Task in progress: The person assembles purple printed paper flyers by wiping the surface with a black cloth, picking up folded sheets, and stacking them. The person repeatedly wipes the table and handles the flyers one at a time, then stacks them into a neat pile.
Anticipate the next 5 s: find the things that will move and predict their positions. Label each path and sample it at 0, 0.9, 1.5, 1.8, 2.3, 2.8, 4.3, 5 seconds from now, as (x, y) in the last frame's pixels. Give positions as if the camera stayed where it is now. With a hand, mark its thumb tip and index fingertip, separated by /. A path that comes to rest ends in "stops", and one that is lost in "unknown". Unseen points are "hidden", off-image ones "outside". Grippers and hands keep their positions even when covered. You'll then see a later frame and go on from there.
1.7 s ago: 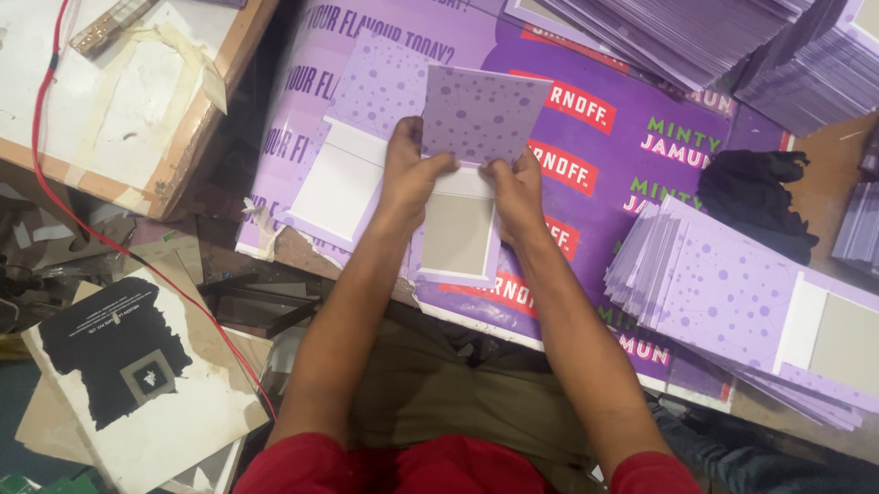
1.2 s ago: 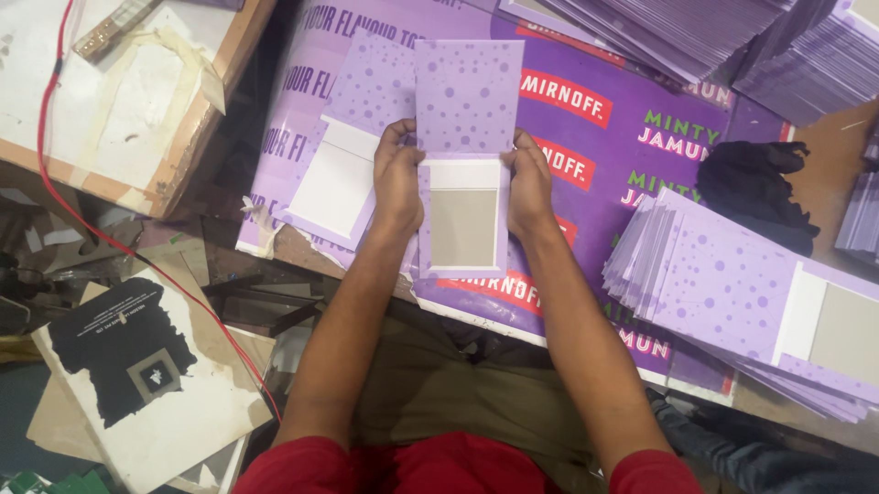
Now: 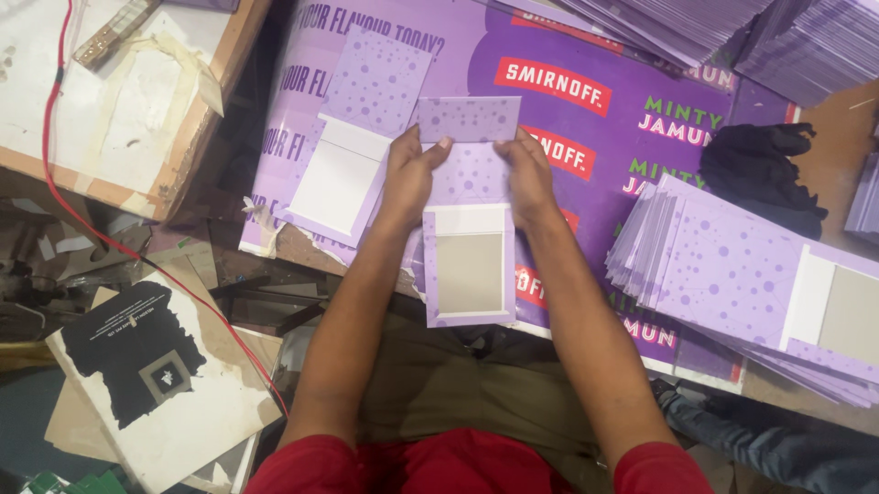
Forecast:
purple dotted folded flyer with grey panel: (470, 206) (485, 244) (498, 229) (492, 204) (486, 198) (363, 127) (335, 145) (335, 145)
purple dotted folded flyer with grey panel: (788, 291) (788, 291) (788, 291) (788, 291) (788, 291) (788, 291) (478, 258) (462, 226)
left hand: (447, 138)/(454, 123) (465, 197)/(439, 129) (438, 170)/(430, 143) (429, 162)/(420, 140) (437, 176)/(431, 131) (368, 62)/(348, 2) (438, 166)/(434, 155) (442, 147)/(442, 131)
right hand: (499, 145)/(486, 125) (471, 244)/(478, 194) (476, 185)/(471, 168) (479, 234)/(473, 218) (492, 184)/(491, 166) (531, 301)/(544, 276) (437, 276)/(434, 259) (463, 233)/(463, 216)

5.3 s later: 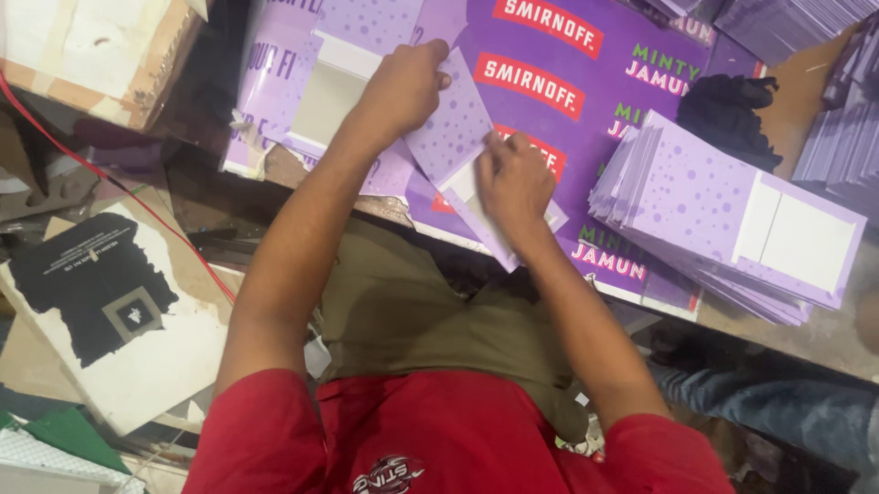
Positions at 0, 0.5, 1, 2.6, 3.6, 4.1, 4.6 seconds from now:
purple dotted folded flyer with grey panel: (474, 158) (467, 163) (466, 209) (375, 72) stops
purple dotted folded flyer with white panel: (747, 213) (747, 213) (747, 213) (747, 213) (752, 203) (457, 126) (478, 161)
left hand: (444, 79)/(438, 66) (437, 87)/(433, 65) (449, 127)/(444, 115) (536, 2)/outside (655, 140)/(663, 138) (425, 38)/(420, 1) (468, 81)/(472, 63)
right hand: (473, 163)/(474, 147) (464, 166)/(464, 154) (425, 192)/(424, 179) (526, 155)/(529, 144) (511, 169)/(542, 151) (462, 300)/(458, 282) (447, 197)/(442, 180)

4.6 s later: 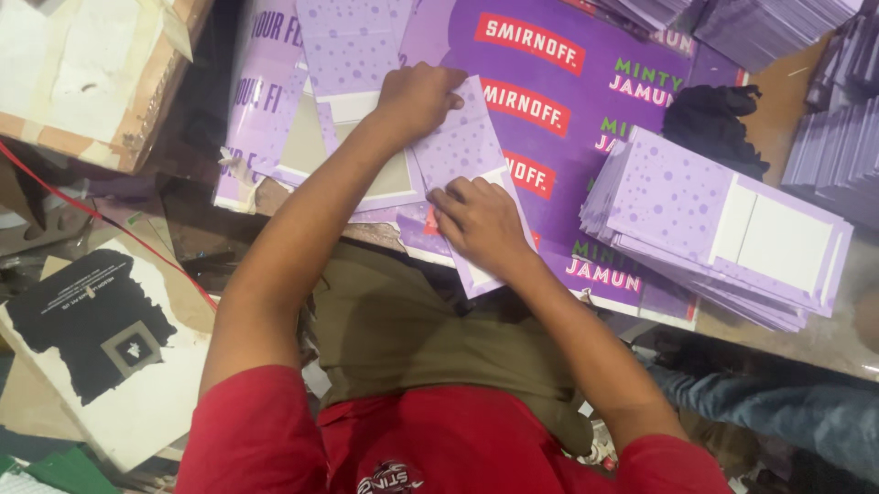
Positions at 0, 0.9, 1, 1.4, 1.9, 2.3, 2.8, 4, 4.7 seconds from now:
purple dotted folded flyer with white panel: (470, 181) (484, 188) (494, 213) (499, 217) (490, 217) (483, 212) (375, 109) (362, 87) (362, 87)
purple dotted folded flyer with white panel: (725, 217) (725, 217) (725, 217) (725, 217) (725, 217) (725, 217) (725, 217) (492, 168) (484, 181)
left hand: (458, 98)/(462, 80) (465, 107)/(466, 92) (475, 131)/(476, 116) (478, 140)/(474, 127) (474, 141)/(472, 128) (465, 120)/(467, 115) (434, 20)/outside (467, 93)/(478, 56) (468, 103)/(485, 68)
right hand: (441, 216)/(435, 200) (479, 168)/(485, 154) (456, 184)/(455, 167) (482, 168)/(485, 151) (432, 205)/(430, 185) (509, 146)/(510, 143) (535, 179)/(537, 167) (476, 183)/(474, 168) (474, 187)/(476, 178)

